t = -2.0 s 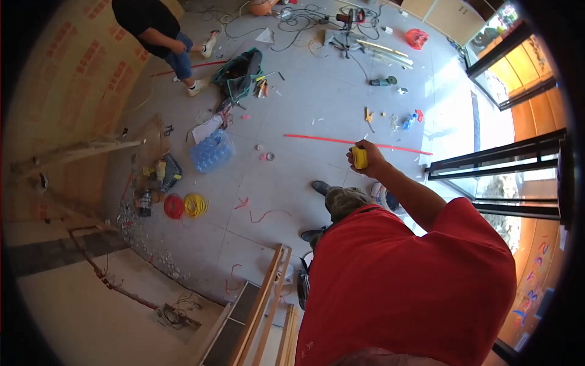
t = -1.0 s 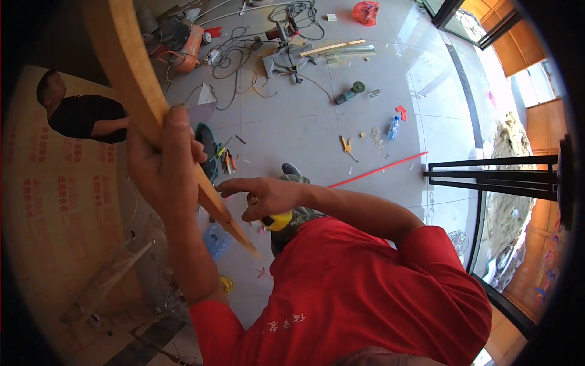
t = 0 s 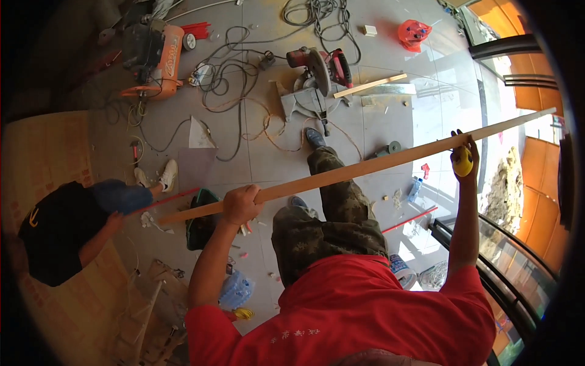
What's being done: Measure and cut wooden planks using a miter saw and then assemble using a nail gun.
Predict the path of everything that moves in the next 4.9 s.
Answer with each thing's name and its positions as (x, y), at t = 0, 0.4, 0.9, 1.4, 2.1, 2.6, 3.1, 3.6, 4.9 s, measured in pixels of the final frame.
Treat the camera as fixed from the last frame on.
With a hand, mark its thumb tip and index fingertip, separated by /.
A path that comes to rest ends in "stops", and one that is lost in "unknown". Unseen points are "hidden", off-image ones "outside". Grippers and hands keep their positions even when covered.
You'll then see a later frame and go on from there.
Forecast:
yellow tape measure: (462, 161) (364, 103) (335, 100) (307, 134) (338, 102) (355, 99) (360, 97) (358, 96) (350, 98)
long wooden plank: (356, 170) (338, 135) (344, 131) (334, 125) stops
shorter wooden plank: (369, 85) (369, 85) (360, 86) (328, 94) (325, 97) (312, 101) (315, 101) (314, 101) (310, 102)
left hand: (263, 199)/(258, 192) (292, 148)/(289, 144) (306, 146)/(301, 141) (296, 131)/(297, 128) (295, 115)/(292, 107) (245, 127)/(242, 120) (246, 125)/(243, 118) (246, 124)/(244, 117) (249, 120)/(248, 114)
right hand: (470, 140)/(458, 134) (371, 100)/(369, 104) (338, 103)/(334, 94) (292, 125)/(292, 134) (326, 99)/(333, 98) (348, 91)/(357, 94) (361, 90)/(371, 91) (357, 88)/(365, 89) (349, 90)/(358, 91)

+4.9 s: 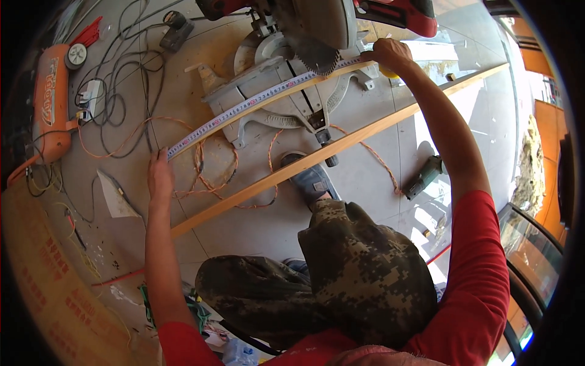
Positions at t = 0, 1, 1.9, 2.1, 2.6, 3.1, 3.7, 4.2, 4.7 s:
yellow tape measure: (388, 71) (329, 94) (319, 113) (311, 169) (348, 179) (364, 191) (372, 210) stops
shorter wooden plank: (279, 95) (278, 97) (284, 93) (280, 93) (275, 96) (279, 93) (292, 64) (257, 81) (237, 99)
red and grey miter saw: (306, 41) (306, 41) (306, 41) (306, 41) (306, 41) (306, 41) (303, 29) (303, 54) (302, 48)
left hand: (168, 161)/(165, 148) (173, 152)/(173, 137) (269, 95)/(263, 101) (272, 96)/(262, 95) (221, 206)/(217, 195) (194, 141)/(181, 130) (216, 111)/(205, 105) (211, 116)/(206, 105) (196, 135)/(192, 121)
right hand: (361, 57)/(377, 58) (302, 81)/(308, 73) (295, 101)/(304, 96) (284, 161)/(298, 157) (317, 169)/(320, 180) (357, 194)/(366, 184) unknown

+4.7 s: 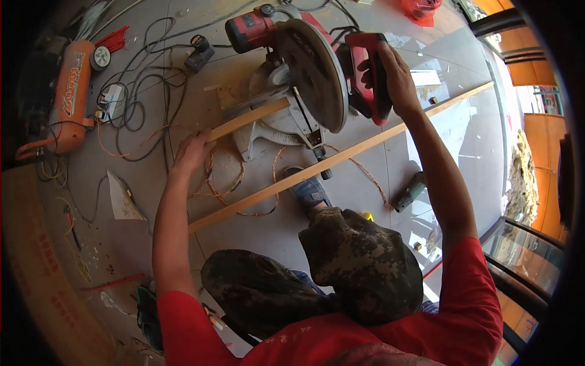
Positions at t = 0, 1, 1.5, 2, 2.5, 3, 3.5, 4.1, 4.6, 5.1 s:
long wooden plank: (338, 157) (351, 150) (332, 127) (328, 109) (336, 95) (340, 80) (302, 89) (343, 73) (347, 70) (339, 77)
shorter wooden plank: (249, 118) (236, 233) (282, 177) (252, 138) (253, 111) (248, 110) (238, 115) (234, 117) (233, 123) (244, 117)
short wooden offcut: hidden (417, 144) (380, 188) stops
red and grey miter saw: (309, 75) (310, 62) (310, 62) (310, 62) (310, 62) (310, 62) (310, 62) (310, 62) (310, 62) (304, 47)
left hand: (211, 145)/(208, 133) (197, 234)/(197, 226) (227, 176)/(232, 165) (218, 159)/(215, 141) (220, 137)/(212, 122) (219, 138)/(211, 122) (193, 138)/(188, 140) (186, 141)/(179, 146) (189, 136)/(181, 142) (204, 132)/(197, 122)
right hand: (385, 45)/(365, 47) (399, 160)/(403, 169) (364, 126)/(354, 128) (363, 96)/(360, 107) (282, 110)/(280, 119) (271, 101)/(273, 109) (272, 99)/(273, 105) (269, 103)/(286, 99) (355, 202)/(356, 204) outside

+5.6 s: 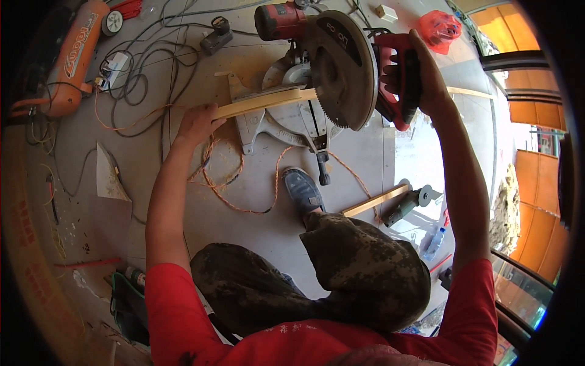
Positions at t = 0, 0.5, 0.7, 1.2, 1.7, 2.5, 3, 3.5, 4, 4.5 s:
long wooden plank: (311, 93) (433, 89) (427, 88) (406, 90) (388, 89) (353, 106) (360, 101) (355, 93) (368, 89) (377, 86)
shorter wooden plank: (258, 104) (261, 104) (264, 104) (261, 105) (243, 190) (252, 167) (271, 114) (260, 103) stops
short wooden piece: hidden hidden hidden hidden (246, 185) (242, 220) stops
red and grey miter saw: (336, 71) (333, 82) (335, 86) (325, 96) (342, 68) stops
left hand: (223, 119)/(213, 106) (227, 118)/(217, 110) (230, 118)/(221, 109) (226, 120)/(219, 110) (211, 212)/(205, 197) (199, 183)/(205, 160) (247, 132)/(241, 115) (215, 112)/(210, 114) (220, 110)/(210, 112) (230, 109)/(220, 103)
right hand: (414, 35)/(391, 54) (411, 69)/(395, 90) (410, 81)/(393, 100) (399, 106)/(378, 109) (412, 69)/(401, 73) (288, 163)/(283, 165) (296, 107)/(289, 117) (288, 95)/(284, 109) (285, 92)/(278, 105) (366, 96)/(357, 111)

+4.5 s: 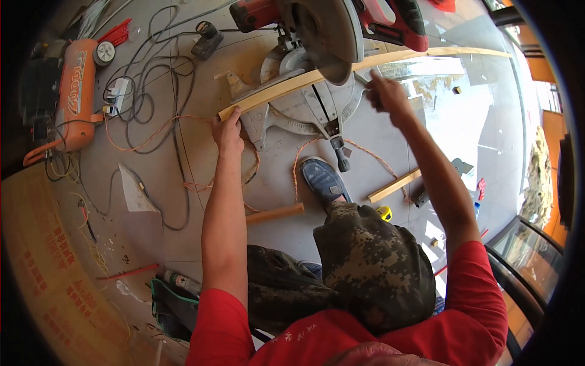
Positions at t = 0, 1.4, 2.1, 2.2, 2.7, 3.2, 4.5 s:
yellow tape measure: (385, 213) (385, 213) (385, 213) (385, 213) (385, 213) (385, 213) (355, 172)
long wooden plank: (375, 60) (416, 87) (416, 87) (416, 87) (416, 87) (321, 82) (361, 91)
shorter wooden plank: (270, 94) (256, 102) (248, 172) (253, 173) (260, 172) (270, 174) (257, 205)
short wooden piece: hidden hidden (247, 165) (251, 168) (254, 164) (268, 168) (255, 197)
red and grey miter saw: (322, 41) (325, 78) (324, 66) stops
left hand: (237, 110)/(227, 106) (216, 120)/(210, 119) (198, 184)/(203, 182) (207, 186)/(211, 186) (230, 195)/(223, 176) (248, 194)/(246, 173) (357, 184)/(353, 165)
right hand: (372, 71)/(367, 90) (413, 59)/(392, 77) outside (439, 27)/(422, 21) (405, 165)/(409, 171) (354, 62)/(349, 68) (367, 164)/(360, 160)

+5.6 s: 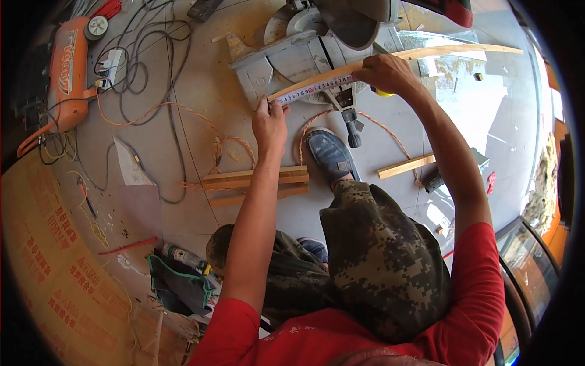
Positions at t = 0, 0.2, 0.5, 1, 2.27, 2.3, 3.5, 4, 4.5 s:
yellow tape measure: (382, 90) (365, 104) (352, 115) (347, 112) (404, 158) stops
long wooden plank: (398, 57) (402, 65) (399, 69) (390, 73) (388, 60) (390, 57) (423, 28) (414, 33) (471, 32)
red and grey miter saw: (343, 23) (343, 23) (343, 23) (343, 23) hidden hidden (356, 10) (351, 24) (347, 35)
left hand: (277, 101)/(274, 98) (292, 111)/(278, 104) (299, 112)/(282, 105) (300, 111)/(282, 103) (290, 97)/(278, 87) (287, 95)/(277, 85) (307, 57)/(304, 51) stops
right hand: (353, 75)/(366, 75) (333, 91)/(353, 89) (318, 96)/(345, 95) (311, 101)/(340, 99) (394, 119)/(405, 128) (399, 105)/(406, 114) outside outside/(427, 6) (459, 39)/(427, 38)

